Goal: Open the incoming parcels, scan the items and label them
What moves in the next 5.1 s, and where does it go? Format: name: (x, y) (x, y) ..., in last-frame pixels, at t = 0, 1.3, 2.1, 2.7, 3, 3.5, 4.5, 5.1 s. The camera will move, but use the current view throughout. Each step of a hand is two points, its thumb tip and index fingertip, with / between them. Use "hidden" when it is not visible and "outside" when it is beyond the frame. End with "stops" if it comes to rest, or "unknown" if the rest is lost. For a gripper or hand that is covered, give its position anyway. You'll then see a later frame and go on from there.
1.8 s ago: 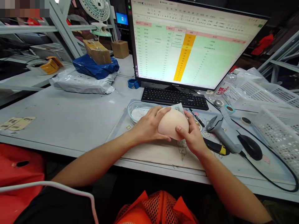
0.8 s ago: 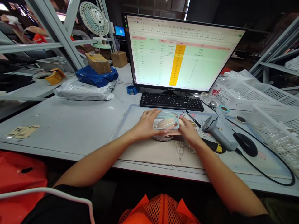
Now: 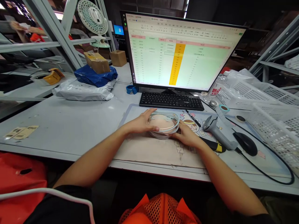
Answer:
beige bra pads with paper insert: (164, 123) (165, 124) (166, 163) (163, 137) (161, 124) (156, 121) (153, 136) (152, 142)
clear zip case with light blue rim: (164, 123) (165, 122) (167, 161) (164, 136) (161, 123) (156, 120) (153, 135) (151, 140)
left hand: (160, 130)/(156, 109) (160, 118)/(156, 111) (165, 150)/(171, 125) (161, 121)/(164, 118) (157, 109)/(154, 110) (149, 107)/(148, 109) (158, 122)/(164, 116) (162, 135)/(168, 117)
right hand: (168, 133)/(166, 121) (180, 121)/(184, 117) (171, 140)/(168, 140) (181, 126)/(180, 130) (182, 123)/(180, 126) (180, 117)/(180, 121) (182, 122)/(179, 126) (165, 119)/(163, 122)

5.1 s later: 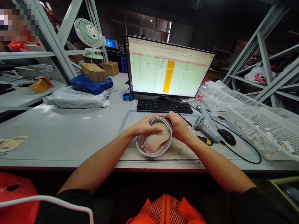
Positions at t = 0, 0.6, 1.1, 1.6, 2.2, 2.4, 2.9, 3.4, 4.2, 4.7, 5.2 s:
beige bra pads with paper insert: (155, 139) (157, 132) (149, 118) (142, 133) (153, 133) (153, 133) (153, 133) (157, 135) (174, 136) hidden hidden
clear zip case with light blue rim: (155, 137) (157, 131) (148, 118) (140, 133) (152, 133) (152, 133) (152, 133) (156, 135) (174, 133) hidden hidden
left hand: (165, 131)/(167, 118) (162, 122)/(161, 114) (149, 104)/(145, 103) (156, 120)/(153, 122) (175, 121)/(171, 117) (173, 121)/(167, 118) (164, 122)/(156, 119) (166, 125)/(159, 125) (174, 136)/(171, 127) unknown
right hand: (165, 119)/(163, 122) (171, 116)/(169, 120) (158, 135)/(156, 138) (210, 119)/(208, 117) (214, 124)/(212, 123) (212, 125)/(211, 123) (212, 122)/(212, 119) (213, 117)/(212, 114) (179, 141)/(179, 127) unknown

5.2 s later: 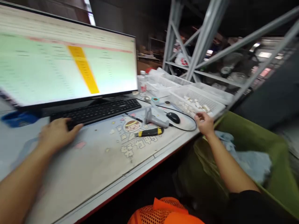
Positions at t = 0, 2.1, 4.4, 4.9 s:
left hand: (78, 120)/(67, 120) (82, 125)/(74, 119) (85, 125)/(79, 120) (86, 125)/(79, 119)

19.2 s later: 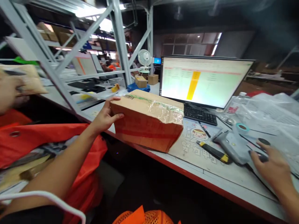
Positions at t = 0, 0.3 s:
left hand: (124, 114)/(117, 100) (132, 101)/(126, 95)
right hand: (253, 150)/(256, 142) (230, 149)/(233, 142)

